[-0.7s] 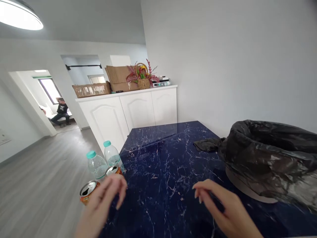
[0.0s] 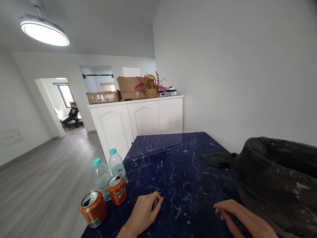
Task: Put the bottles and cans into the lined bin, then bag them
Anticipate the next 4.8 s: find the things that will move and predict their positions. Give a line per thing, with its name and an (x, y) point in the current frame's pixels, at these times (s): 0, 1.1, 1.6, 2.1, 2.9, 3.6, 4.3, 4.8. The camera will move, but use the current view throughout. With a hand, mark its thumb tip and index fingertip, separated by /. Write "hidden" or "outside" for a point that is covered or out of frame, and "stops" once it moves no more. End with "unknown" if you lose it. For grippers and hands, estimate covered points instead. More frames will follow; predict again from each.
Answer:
pinkish-gray plastic bin: (280, 192) hidden (206, 189) (185, 182) (189, 186) stops
black bin liner: (280, 177) hidden (206, 180) (185, 175) (192, 176) stops
clear bottle with teal cap: (117, 165) (117, 165) (117, 165) (117, 165) (117, 165) (128, 134) (182, 157) hidden
left hand: (162, 199)/(161, 206) (163, 201)/(161, 207) (163, 200)/(162, 205) (161, 198)/(160, 204) (113, 156)/(112, 149) (125, 136)/(124, 125) (183, 154)/(187, 149) (159, 143)/(163, 139)

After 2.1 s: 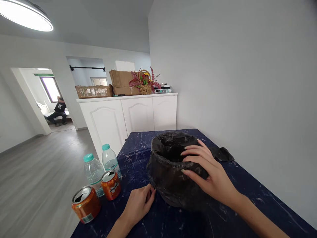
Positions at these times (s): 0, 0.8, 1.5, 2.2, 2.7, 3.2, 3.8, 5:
clear bottle with teal cap: (110, 161) (110, 161) (122, 128) (175, 150) hidden hidden hidden hidden
clear bottle with teal cap: (94, 174) (94, 174) (94, 174) (94, 174) (94, 174) (94, 174) (158, 122) (184, 161)
left hand: (154, 191)/(153, 198) (105, 152)/(104, 145) (119, 130)/(118, 120) (176, 148)/(180, 143) (154, 137)/(157, 134) (92, 158)/(89, 153) (146, 114)/(142, 101) (121, 175)/(119, 161)
right hand: (184, 170)/(182, 163) (215, 202)/(211, 204) (216, 203)/(212, 205) (225, 179)/(218, 180) (200, 138)/(192, 136) (224, 179)/(220, 179) (216, 193)/(213, 194) (217, 196)/(214, 196)

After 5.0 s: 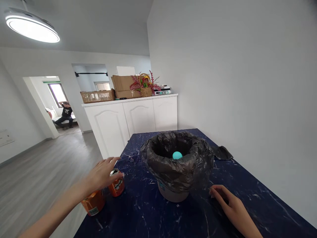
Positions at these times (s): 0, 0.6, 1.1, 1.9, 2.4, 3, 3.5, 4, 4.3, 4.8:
orange soda can: (116, 183) (147, 132) (172, 153) (172, 153) (172, 153) (172, 153) (172, 153) (172, 153) (172, 153) hidden
orange soda can: (93, 202) (93, 202) (93, 202) (100, 193) (154, 136) (176, 152) stops
left hand: (123, 172)/(121, 159) (146, 139)/(132, 113) (135, 152)/(130, 135) (105, 186)/(104, 177) (149, 136)/(148, 124) (184, 133)/(188, 132) (142, 145)/(143, 146) (143, 154)/(150, 161) (146, 148)/(152, 146) (156, 157)/(160, 157)
right hand: (212, 191)/(210, 192) (211, 191)/(210, 192) (213, 190)/(210, 191) (212, 190)/(210, 191) (212, 189)/(210, 191) (213, 187)/(211, 192) (210, 187)/(208, 190) (212, 148)/(198, 151) (196, 145)/(192, 143) (196, 149)/(194, 153)

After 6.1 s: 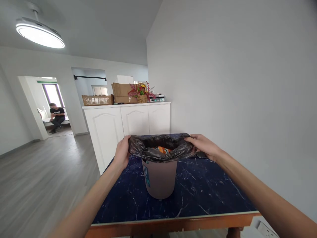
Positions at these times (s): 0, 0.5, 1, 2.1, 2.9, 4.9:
black bin liner: (161, 147) (160, 143) (161, 143) (157, 153) (160, 161) (157, 143)
left hand: (132, 136)/(133, 139) (122, 129)/(121, 133) (124, 128)/(124, 134) (116, 137)/(111, 136) (146, 168)/(144, 151) (161, 150)/(144, 137)
right hand: (183, 139)/(186, 144) (197, 126)/(201, 131) (192, 129)/(194, 135) (203, 137)/(208, 135) unknown

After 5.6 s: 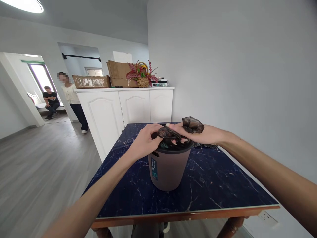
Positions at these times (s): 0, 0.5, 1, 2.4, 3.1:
black bin liner: (174, 136) (175, 136) (173, 139) (172, 143) (166, 142)
left hand: (164, 134)/(168, 137) (175, 139)/(172, 142) (165, 134)/(166, 140) (148, 122)/(147, 132) (133, 148)/(137, 155)
right hand: (167, 128)/(176, 145) (166, 123)/(169, 135) (176, 133)/(179, 131) (198, 137)/(202, 134) (171, 147)/(170, 151)

